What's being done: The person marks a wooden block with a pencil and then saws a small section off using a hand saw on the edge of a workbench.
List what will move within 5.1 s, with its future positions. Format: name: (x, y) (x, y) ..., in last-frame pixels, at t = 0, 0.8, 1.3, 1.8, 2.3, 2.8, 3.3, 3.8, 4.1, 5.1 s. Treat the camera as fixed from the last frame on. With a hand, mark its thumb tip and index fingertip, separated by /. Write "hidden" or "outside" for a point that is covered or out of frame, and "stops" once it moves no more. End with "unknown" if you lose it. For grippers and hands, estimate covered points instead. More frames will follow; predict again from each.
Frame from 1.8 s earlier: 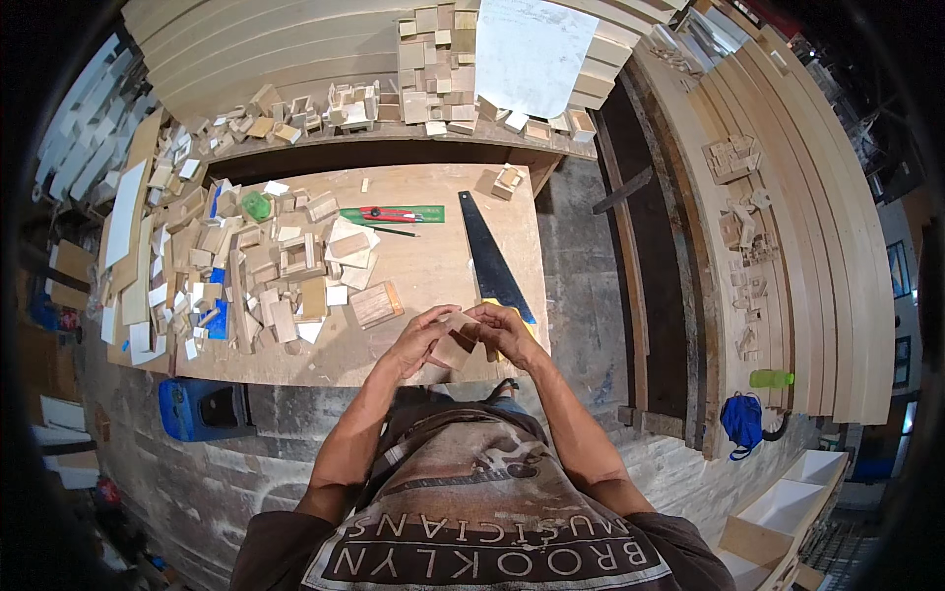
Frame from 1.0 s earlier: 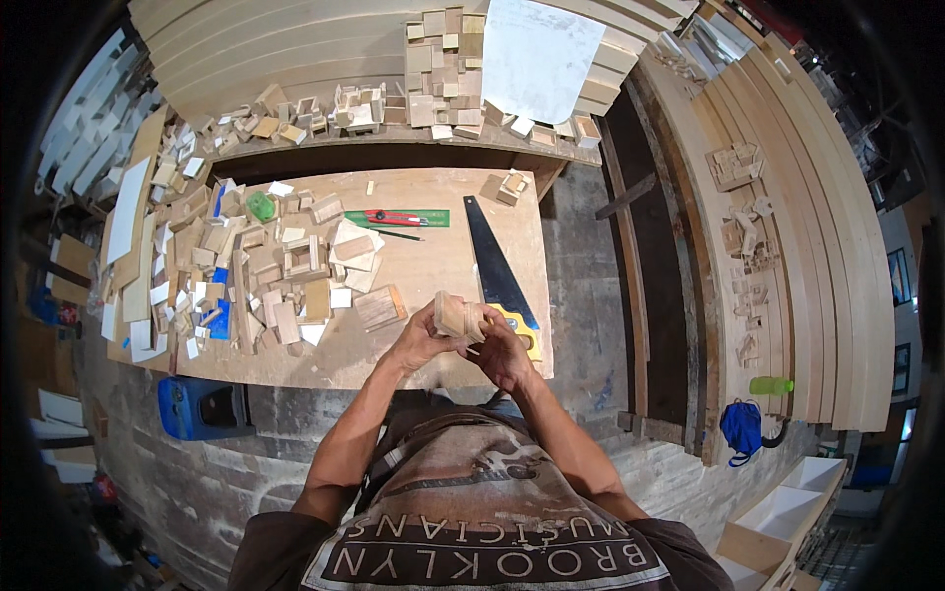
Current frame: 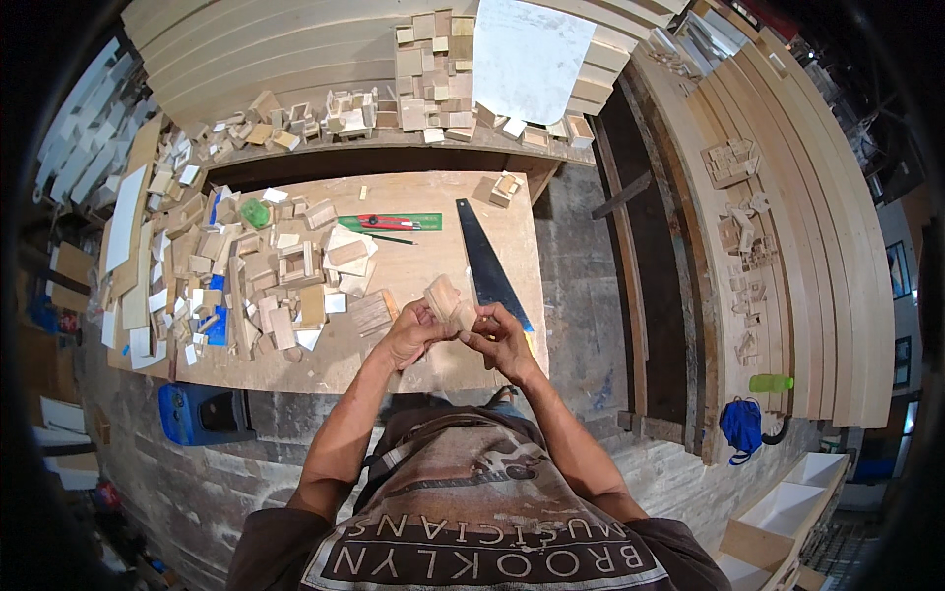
small flat wooden panel: (443, 297) (445, 311) (457, 311) (450, 311) (457, 299) (449, 316) stops
tiny wooden block: (464, 316) (459, 338) hidden hidden hidden hidden hidden hidden hidden hidden
left hand: (454, 328)/(459, 301) (443, 349)/(463, 314) (444, 334)/(443, 309) (440, 333)/(435, 310) (450, 333)/(448, 307) (433, 333)/(436, 314) (430, 328)/(438, 312) (438, 327)/(435, 325) (437, 322)/(431, 322) (424, 327)/(421, 336)

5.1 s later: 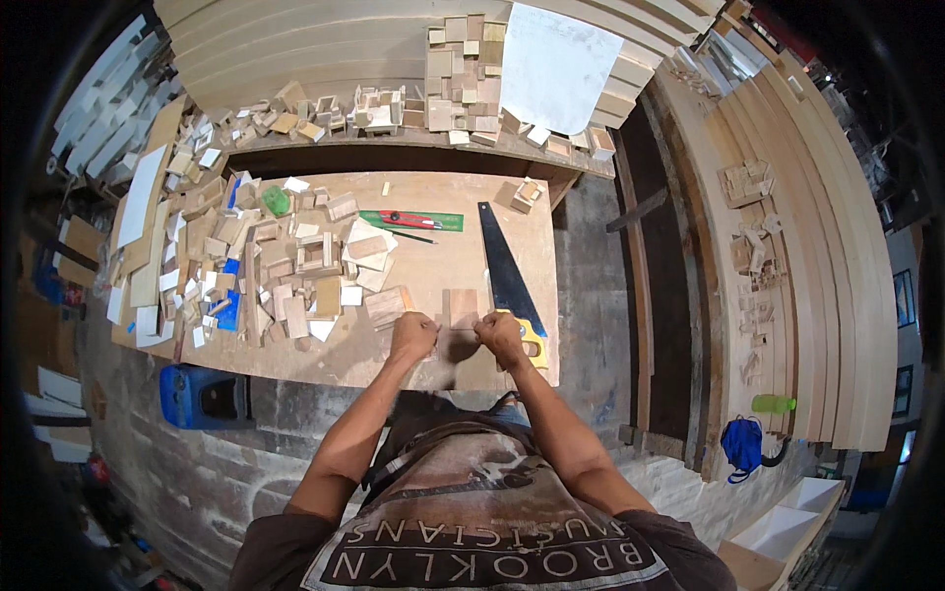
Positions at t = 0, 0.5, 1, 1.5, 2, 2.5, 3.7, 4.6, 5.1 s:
small flat wooden panel: (461, 322) (460, 317) (466, 318) (464, 306) (464, 296) (469, 295) (460, 296) stops
rectangular wooden block: (461, 303) (456, 303) (464, 331) (465, 319) (462, 315) (462, 306) (444, 304) (401, 346) (401, 346)
left hand: (438, 326)/(434, 334) (453, 320)/(441, 308) (453, 341)/(448, 321) (450, 327)/(448, 304) (451, 319)/(448, 297) (454, 309)/(453, 292) (439, 303)/(440, 288) (472, 356)/(470, 320) (391, 320)/(380, 290)
right hand: (475, 326)/(482, 330) (467, 324)/(474, 314) (465, 339)/(476, 325) (468, 327)/(475, 311) (466, 324)/(470, 307) (464, 323)/(470, 315) (477, 306)/(478, 289) (509, 369)/(517, 344) (462, 357)/(459, 328)

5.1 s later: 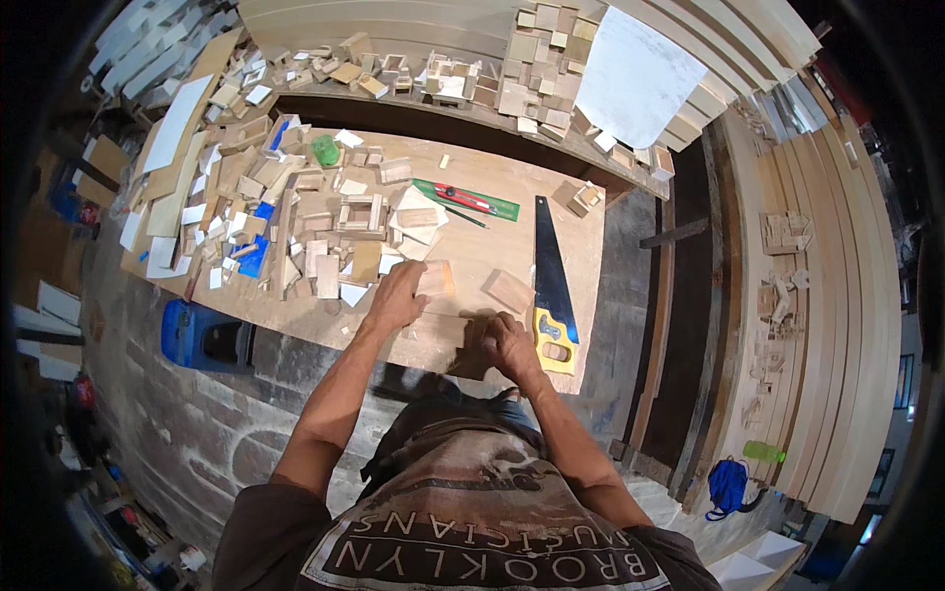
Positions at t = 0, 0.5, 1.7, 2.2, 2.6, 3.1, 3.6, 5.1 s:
small flat wooden panel: (506, 290) (506, 290) (506, 290) (506, 290) (506, 290) (506, 290) (519, 299) (497, 319)
rectangular wooden block: (431, 325) (431, 325) (471, 327) (418, 325) (412, 324) (410, 311) stops
square wooden block: (430, 278) (453, 268) (484, 314) (464, 287) (477, 284) (457, 277) stops
left hand: (427, 299)/(422, 266) (425, 255)/(449, 263) (467, 308)/(474, 307) (424, 344)/(417, 307) (419, 343)/(411, 308) (405, 331)/(396, 299) (492, 297)/(505, 281) (472, 338)/(480, 307)
right hand: (489, 349)/(493, 320) (495, 345)/(505, 316) (468, 328)/(485, 300) (444, 274)/(485, 266) (467, 277)/(501, 271) (505, 337)/(515, 313) (510, 350)/(515, 329) (501, 339)/(504, 309)

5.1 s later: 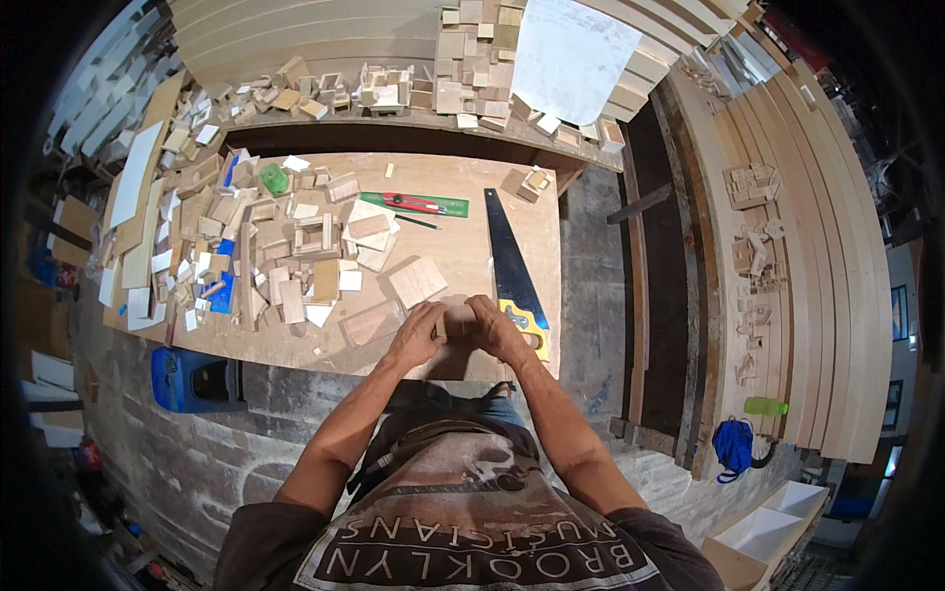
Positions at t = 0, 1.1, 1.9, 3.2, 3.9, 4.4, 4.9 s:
small flat wooden panel: (459, 316) (467, 321) (468, 319) (476, 325) (460, 320) stops
left hand: (442, 338)/(444, 307) (458, 336)/(465, 315) (459, 338)/(468, 307) (459, 349)/(473, 298) (449, 338)/(450, 314) (447, 339)/(453, 317) (459, 347)/(441, 315)
right hand: (471, 335)/(469, 305) (466, 339)/(468, 324) (469, 341)/(474, 320) (488, 347)/(486, 324) (474, 337)/(470, 321) (464, 335)/(466, 322) (461, 336)/(469, 323)

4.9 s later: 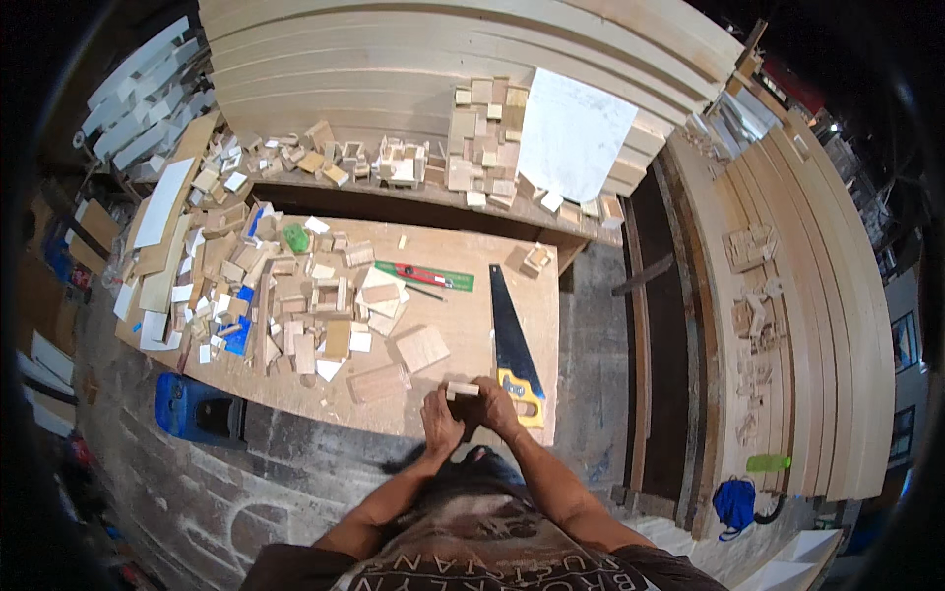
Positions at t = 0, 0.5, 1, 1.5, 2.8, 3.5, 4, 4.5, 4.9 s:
dark green pencil: (424, 291) (424, 291) (424, 291) (424, 291) (452, 322) (487, 357) (492, 383) (500, 383) (482, 332)
small flat wooden panel: (464, 389) (463, 391) (458, 388) (466, 371) (409, 332) (460, 349) (466, 346) (459, 349) (446, 355)
tiny wooden block: (450, 396) (452, 399) (456, 397) (449, 385) (382, 327) (447, 347) (448, 354) (438, 350) (422, 351)
left hand: (459, 413)/(443, 382) (470, 396)/(442, 387) (473, 394)/(443, 384) (448, 396)/(441, 382) (389, 332)/(390, 332) (450, 348)/(451, 349) (456, 345)/(456, 346) (442, 350)/(445, 346) (427, 358)/(431, 339)
right hand: (461, 403)/(469, 391) (457, 400)/(470, 393) (461, 398)/(469, 389) (460, 398)/(461, 394) (468, 336)/(473, 327) (475, 348)/(481, 347) (486, 390)/(480, 378) (491, 378)/(493, 378) (464, 343)/(475, 350)

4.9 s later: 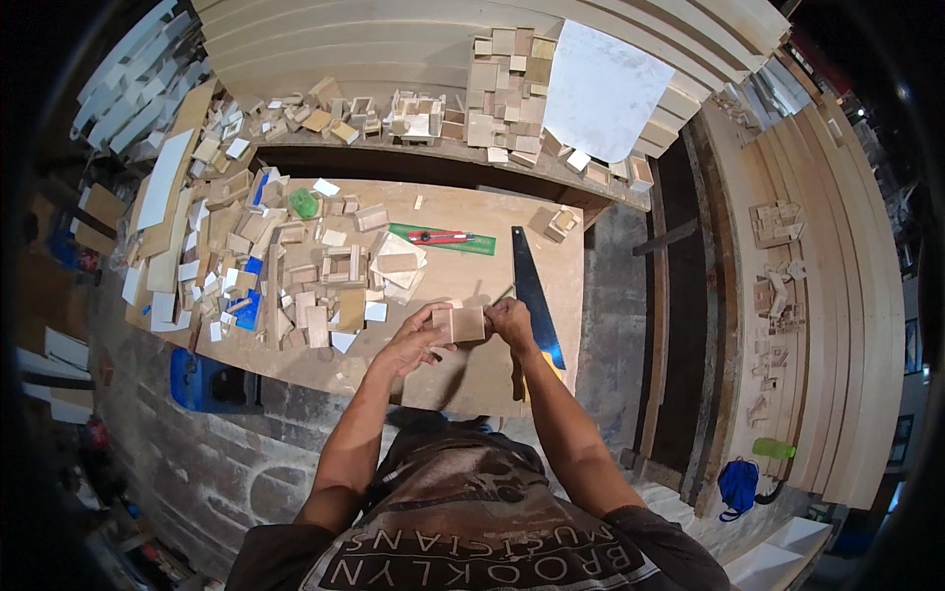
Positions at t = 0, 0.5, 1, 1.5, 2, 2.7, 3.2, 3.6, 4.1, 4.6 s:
hand saw with yellow handle: (533, 303) (533, 303) (533, 303) (533, 303) (586, 416) (572, 434) (561, 427) (562, 434) (563, 436) (565, 408)
dark green pencil: (503, 295) (483, 297) stops
small flat wooden panel: (467, 324) (485, 318) (483, 343) (483, 343) (523, 356) (551, 356) stops
tiny wooden block: (442, 324) (446, 313) (451, 300) (448, 292) (445, 285) stops
left hand: (447, 328)/(450, 306) (445, 309)/(455, 299) (449, 299)/(453, 283) (457, 293)/(457, 275) (515, 375)/(517, 347) (541, 368)/(545, 351) stops
right hand: (485, 306)/(495, 314) (502, 325)/(499, 324) (487, 368)/(487, 365) (520, 392)/(534, 384) (572, 459)/(576, 450) (546, 480)/(561, 463) (537, 479)/(548, 461) (541, 488)/(551, 472) (545, 492)/(556, 477) (545, 462)/(556, 444)

